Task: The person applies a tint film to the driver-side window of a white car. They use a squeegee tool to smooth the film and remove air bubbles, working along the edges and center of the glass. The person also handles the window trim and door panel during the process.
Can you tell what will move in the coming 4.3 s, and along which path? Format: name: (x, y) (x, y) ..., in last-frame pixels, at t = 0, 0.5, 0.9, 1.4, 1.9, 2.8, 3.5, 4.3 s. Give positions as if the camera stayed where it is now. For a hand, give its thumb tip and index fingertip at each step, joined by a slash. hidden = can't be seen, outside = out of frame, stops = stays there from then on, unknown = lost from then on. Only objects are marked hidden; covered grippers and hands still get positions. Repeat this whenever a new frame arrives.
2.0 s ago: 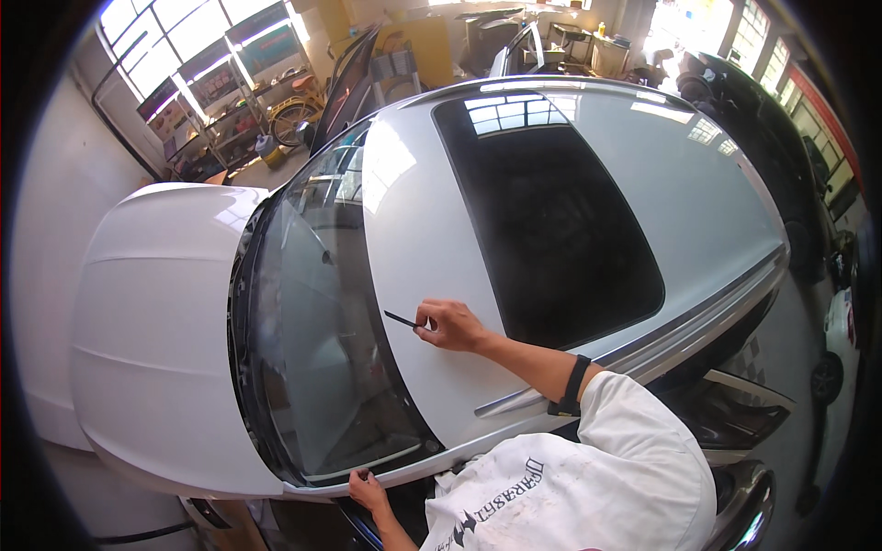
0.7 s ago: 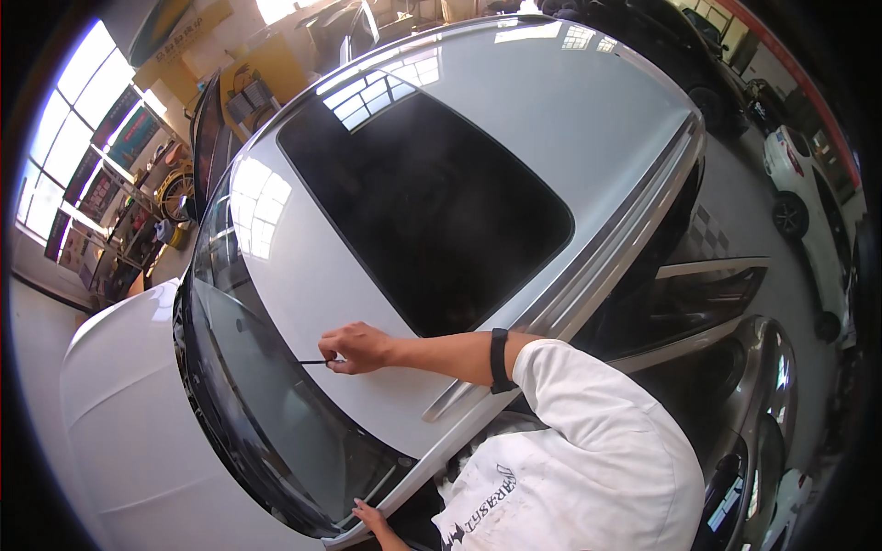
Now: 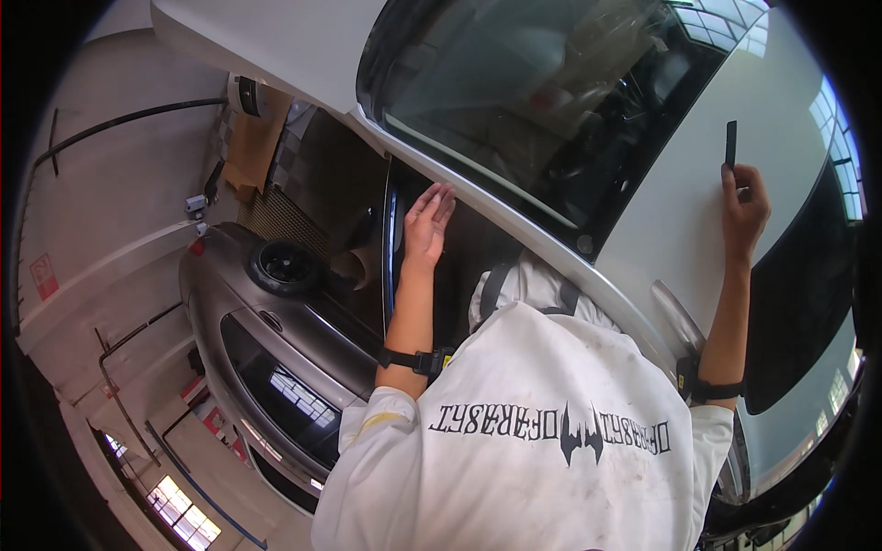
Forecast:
thin black scraper blade: (730, 149) (731, 149) (731, 150) (599, 201) (587, 176) (613, 182) (613, 185) (599, 186)
left hand: (435, 198)/(439, 186) (446, 200)/(448, 187) (426, 245)/(424, 234) (559, 219)/(564, 205) (588, 183)/(577, 168) (607, 176)/(619, 168) (602, 183)/(615, 174) (603, 173)/(601, 166)
right hand: (727, 170)/(730, 174) (727, 169)/(730, 174) (726, 170)/(729, 175) (606, 227)/(612, 228) (698, 190)/(698, 186) (693, 182)/(696, 182) stops

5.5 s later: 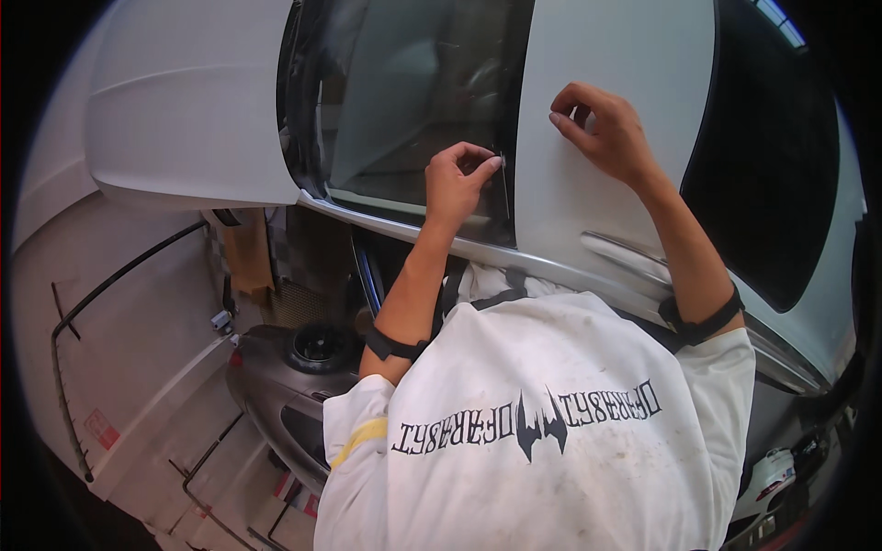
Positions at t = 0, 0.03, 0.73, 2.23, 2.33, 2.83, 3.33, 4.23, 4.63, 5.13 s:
thin black scraper blade: (504, 183) (504, 183) (502, 183) (512, 164) (515, 163) (504, 127) (545, 68) (488, 131) (484, 146) (467, 174)
left hand: (495, 161)/(490, 159) (494, 161)/(489, 159) (497, 160)/(490, 159) (499, 160)/(487, 148) (491, 154)/(484, 146) (337, 181)/(360, 195) (525, 224)/(509, 166) (489, 139)/(487, 133) (440, 137)/(438, 132) (465, 165)/(440, 154)
right hand: (560, 116)/(565, 114) (562, 116)/(566, 113) (561, 118)/(566, 115) (522, 188)/(552, 175) (520, 180)/(553, 177) (529, 138)/(544, 166) (564, 91)/(566, 114) (518, 148)/(537, 147) (514, 155)/(534, 152) (526, 133)/(547, 137)

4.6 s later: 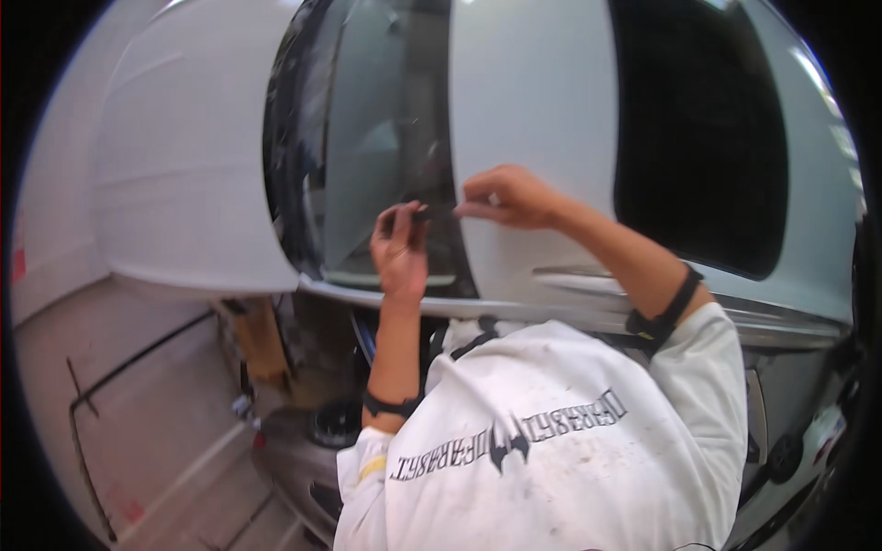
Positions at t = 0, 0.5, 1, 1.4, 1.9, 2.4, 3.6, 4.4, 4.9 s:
thin black scraper blade: (438, 212) (438, 239) (438, 229) (445, 227) (450, 225) (455, 223) (452, 223) (460, 146) (455, 139)
left hand: (401, 212)/(400, 207) (434, 231)/(411, 225) (431, 221)/(424, 217) (440, 216)/(434, 214) (441, 214)/(434, 216) (446, 213)/(441, 216) (441, 212)/(440, 215) (456, 135)/(448, 139) (452, 127)/(444, 132)
right hand: (462, 214)/(481, 208) (468, 193)/(489, 191) (467, 196)/(488, 192) (469, 199)/(487, 195) (470, 201)/(486, 195) (472, 201)/(485, 196) (478, 188)/(489, 184) stops

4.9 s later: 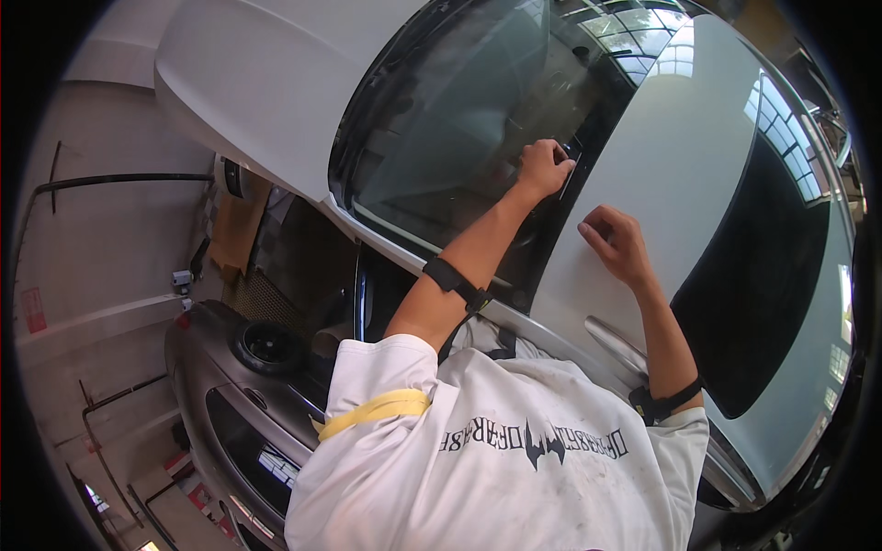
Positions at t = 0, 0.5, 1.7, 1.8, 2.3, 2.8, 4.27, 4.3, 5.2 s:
thin black scraper blade: (569, 172) (558, 185) (708, 244) (705, 243) (705, 238) (710, 237) (709, 236) (711, 234) (701, 242)
left hand: (574, 162)/(563, 160) (554, 171)/(551, 171) (494, 273)/(506, 264) (540, 218)/(553, 198) (499, 169)/(510, 157) (437, 272)/(431, 263) (383, 290)/(377, 289) (381, 294)/(375, 293) (542, 267)/(570, 215)
right hand: (584, 228)/(591, 229) (585, 224)/(590, 226) (697, 259)/(692, 273) (697, 251)/(692, 264) (696, 251)/(691, 259) (701, 249)/(696, 256) (704, 250)/(700, 256) (704, 249)/(701, 256) (694, 253)/(692, 266)

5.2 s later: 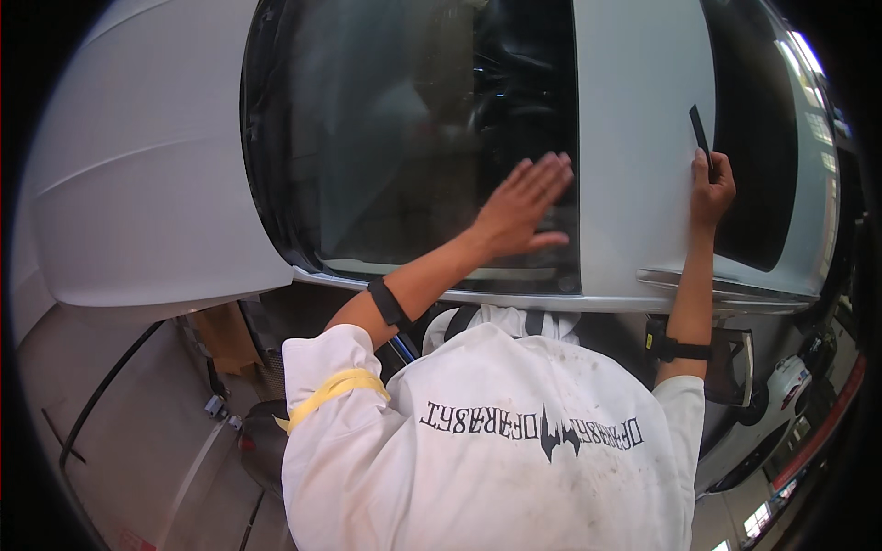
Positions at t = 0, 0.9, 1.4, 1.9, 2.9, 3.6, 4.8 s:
thin black scraper blade: (700, 135) (699, 136) (692, 136) (621, 148) (558, 219) (557, 218) (542, 156)
left hand: (568, 240)/(569, 172) (586, 182)/(569, 119) (589, 170)/(569, 108) (551, 243)/(550, 207) (555, 224)/(540, 215) (555, 218)/(540, 213) (540, 144)/(525, 147)
right hand: (700, 151)/(699, 161) (700, 154)/(699, 166) (694, 152)/(696, 165) (624, 167)/(621, 176) (700, 174)/(701, 176) stops

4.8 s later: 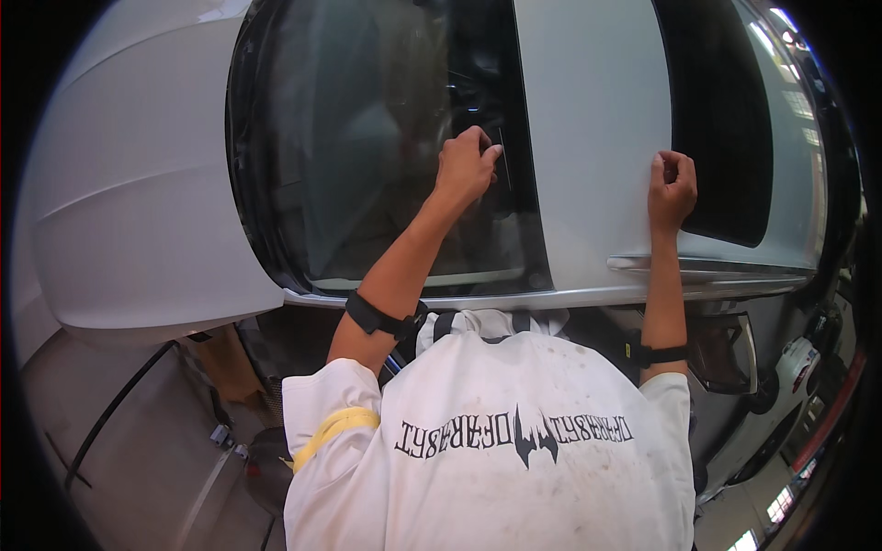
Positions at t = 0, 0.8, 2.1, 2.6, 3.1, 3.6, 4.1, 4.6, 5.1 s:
thin black scraper blade: (504, 157) (501, 102) (468, 242) (473, 278) (490, 346) (529, 399) (522, 394) (517, 391) hidden
left hand: (501, 146)/(488, 151) (500, 93)/(485, 93) (463, 234)/(454, 236) (460, 271)/(463, 272) (479, 348)/(481, 349) (522, 397)/(522, 400) (556, 381)/(555, 382) (513, 391)/(512, 391) (547, 373)/(547, 371)
right hand: (660, 158)/(661, 159) (661, 157)/(663, 158) (612, 155)/(614, 144) (590, 161)/(585, 144) (585, 158)/(578, 145) (587, 155)/(576, 138) (594, 122)/(577, 109) (544, 325)/(525, 325) (523, 363)/(510, 366)

